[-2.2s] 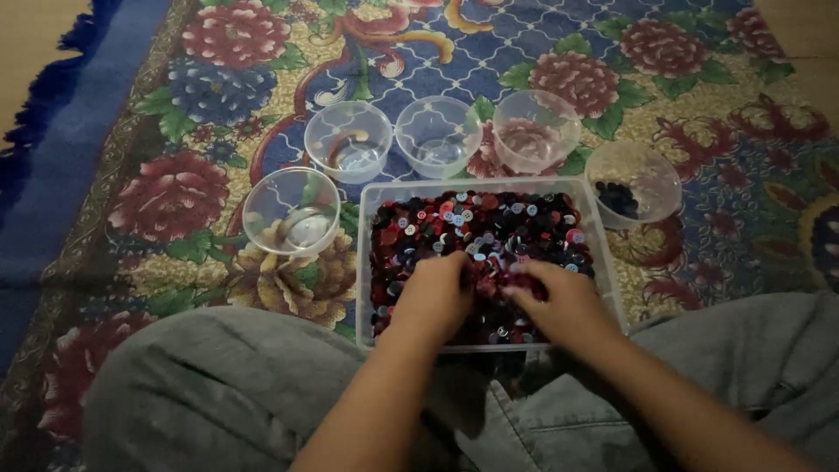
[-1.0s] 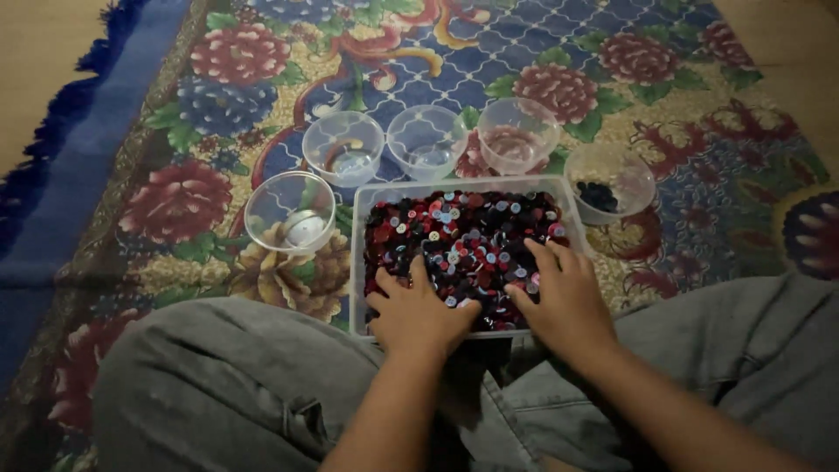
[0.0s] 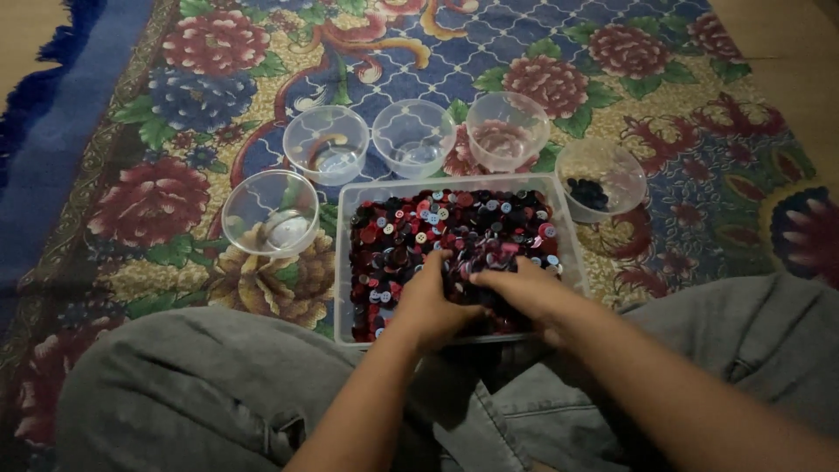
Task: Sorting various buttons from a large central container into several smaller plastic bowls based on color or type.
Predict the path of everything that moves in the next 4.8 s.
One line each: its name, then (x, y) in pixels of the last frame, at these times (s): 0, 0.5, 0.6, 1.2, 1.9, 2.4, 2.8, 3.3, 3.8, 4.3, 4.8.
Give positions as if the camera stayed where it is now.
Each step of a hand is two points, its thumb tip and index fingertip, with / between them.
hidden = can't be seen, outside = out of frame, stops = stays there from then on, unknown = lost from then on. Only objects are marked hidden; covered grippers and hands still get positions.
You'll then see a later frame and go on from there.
left hand: (491, 311)/(454, 257) (461, 268)/(437, 235) (451, 266)/(426, 238) (423, 252)/(429, 241) (410, 261)/(417, 256) (454, 274)/(453, 258) (463, 273)/(458, 261) (467, 262)/(456, 259) (467, 259)/(456, 255) (462, 262)/(455, 261) (460, 267)/(448, 264)
right hand: (459, 282)/(478, 276) (464, 256)/(486, 255) (472, 265)/(495, 253) (504, 254)/(497, 251) (532, 280)/(511, 260) (514, 278)/(499, 265) (500, 282)/(497, 267) (483, 245)/(486, 222) (496, 251)/(495, 237) (526, 263)/(530, 254) (537, 263)/(534, 259)

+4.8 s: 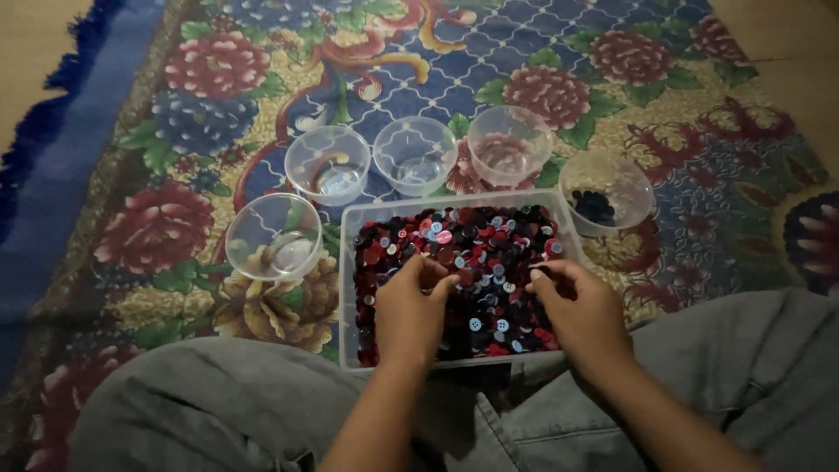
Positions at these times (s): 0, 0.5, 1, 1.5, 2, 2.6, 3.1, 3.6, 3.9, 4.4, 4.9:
small dark button: (536, 265) (554, 259) (544, 267) (562, 253) hidden hidden hidden hidden hidden hidden hidden
small dark button: hidden hidden hidden hidden (462, 278) (477, 277) (614, 193) hidden hidden hidden hidden
left hand: (457, 283)/(444, 280) (467, 297)/(457, 297) (472, 300)/(463, 293) (446, 281)/(446, 282) (458, 284)/(457, 285) (478, 294)/(482, 287) (496, 309)/(493, 282) (459, 278)/(440, 265) (440, 294)/(431, 286) (416, 237)/(413, 237) (407, 269)/(410, 264)
right hand: (535, 277)/(532, 272) (553, 266)/(534, 274) (541, 277)/(530, 275) (560, 257)/(545, 267) (601, 221)/(593, 231) (487, 288)/(480, 279) (625, 207)/(616, 195) (514, 240)/(507, 224) (477, 263)/(470, 254) (503, 274)/(493, 266) (500, 272)/(488, 265)

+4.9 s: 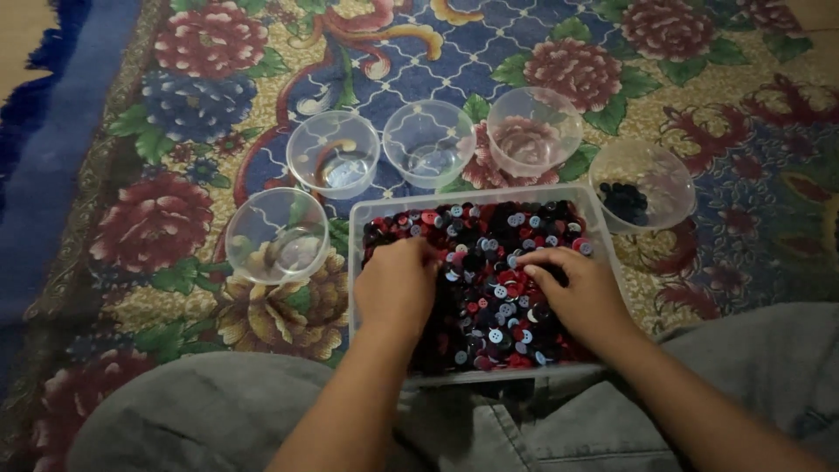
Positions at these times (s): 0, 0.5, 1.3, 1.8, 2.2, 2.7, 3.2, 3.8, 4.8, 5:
small dark button: hidden hidden (503, 301) (524, 314) (525, 313) (538, 301) hidden hidden hidden hidden
left hand: (429, 266)/(432, 260) (440, 279)/(445, 275) (494, 313)/(496, 303) (515, 327)/(520, 318) (516, 324)/(508, 315) (484, 319)/(462, 295) (487, 309)/(480, 303) (465, 279)/(461, 282) (454, 323)/(467, 279) (465, 313)/(481, 285)
right hand: (532, 270)/(518, 263) (544, 287)/(527, 273) (534, 312)/(526, 293) (531, 321)/(527, 313) (538, 325)/(532, 320) (547, 313)/(541, 311) (679, 196)/(672, 203) (495, 309)/(494, 283) (498, 323)/(487, 294) (519, 317)/(503, 293)

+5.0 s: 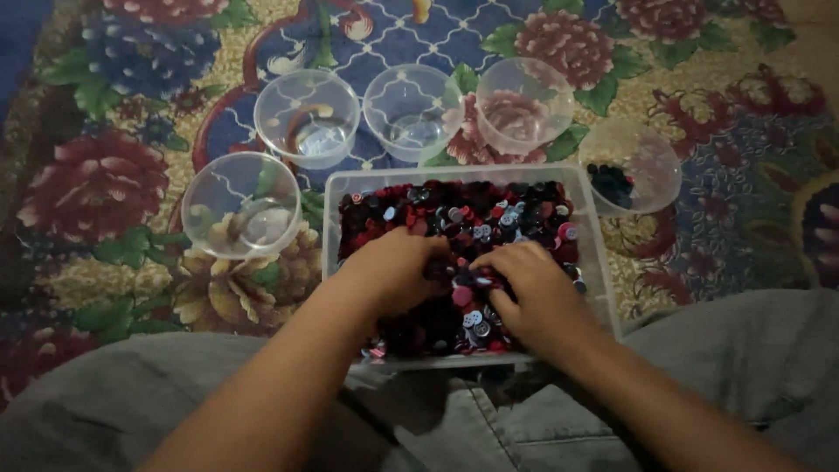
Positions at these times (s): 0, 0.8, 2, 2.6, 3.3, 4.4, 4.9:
small dark glossy button: hidden hidden (536, 248) (556, 248) (552, 238) hidden hidden
left hand: (438, 284)/(454, 257) (447, 275)/(450, 259) (474, 263)/(463, 255) (458, 243)/(453, 251) (472, 274)/(474, 269) stops
right hand: (491, 289)/(477, 265) (499, 278)/(491, 266) (527, 262)/(515, 245) (550, 255)/(536, 245) (564, 246)/(548, 240) (652, 188)/(653, 194) (640, 194)/(651, 193)

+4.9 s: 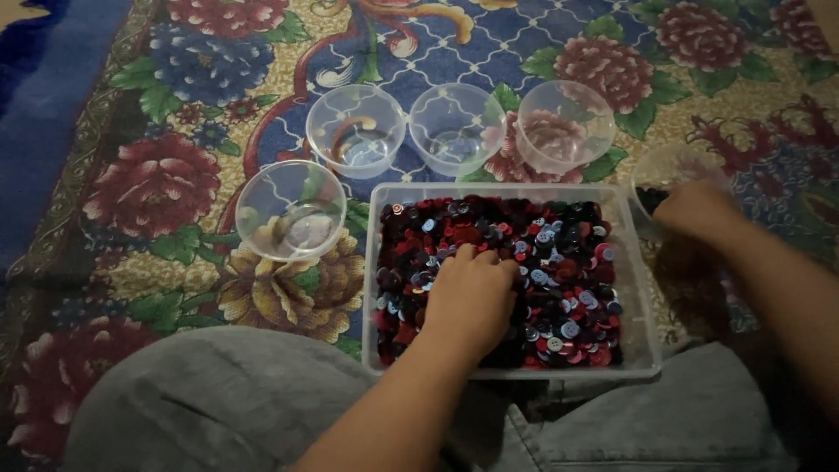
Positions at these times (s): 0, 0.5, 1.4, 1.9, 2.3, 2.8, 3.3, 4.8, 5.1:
small dark button: hidden hidden (531, 273) (609, 240) hidden hidden hidden hidden hidden
left hand: (505, 290)/(504, 281) (505, 294)/(504, 277) (522, 285)/(523, 272) (515, 304)/(516, 286) (514, 296)/(512, 289) (434, 261)/(432, 245) (521, 337)/(514, 312) (462, 272)/(436, 230) (464, 267)/(440, 220)
right hand: (668, 211)/(679, 210) (660, 216)/(649, 209) (542, 289)/(537, 273) (627, 245)/(617, 235) (696, 207)/(697, 188) (565, 291)/(554, 274) (558, 290)/(541, 276) (538, 263)/(535, 246) (532, 258)/(532, 242)

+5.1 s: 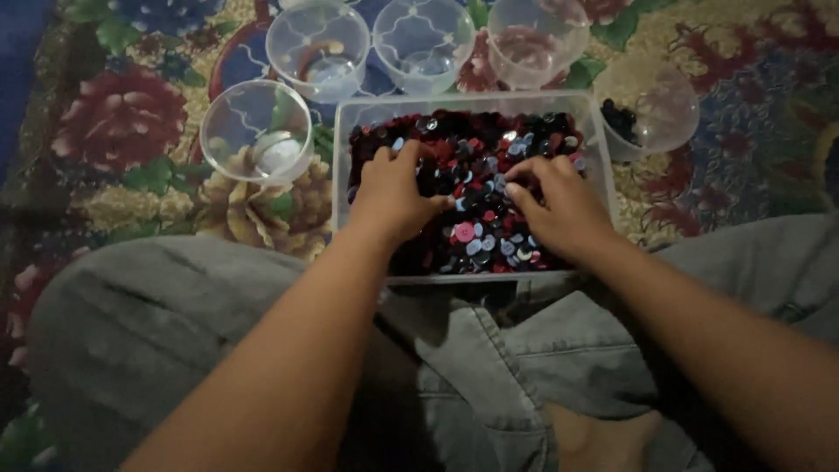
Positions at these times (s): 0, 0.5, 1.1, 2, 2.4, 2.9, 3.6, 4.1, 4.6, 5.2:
small black button: hidden hidden hidden (501, 199) (510, 191) (595, 135) hidden hidden hidden hidden
left hand: (447, 203)/(425, 162) (448, 194)/(441, 190) (478, 195)/(480, 189) (496, 202)/(495, 197) (497, 211)/(499, 196) (488, 223)/(489, 211) (509, 237)/(502, 227) (453, 207)/(442, 198) (473, 274)/(432, 206) (457, 208)/(456, 163)
right hand: (512, 193)/(513, 179) (499, 209)/(505, 187) (525, 191)/(521, 182) (503, 219)/(503, 204) (519, 199)/(525, 193) (603, 135)/(594, 142) (545, 172)/(541, 166) (510, 228)/(506, 214) (514, 230)/(526, 226) (455, 185)/(486, 163)

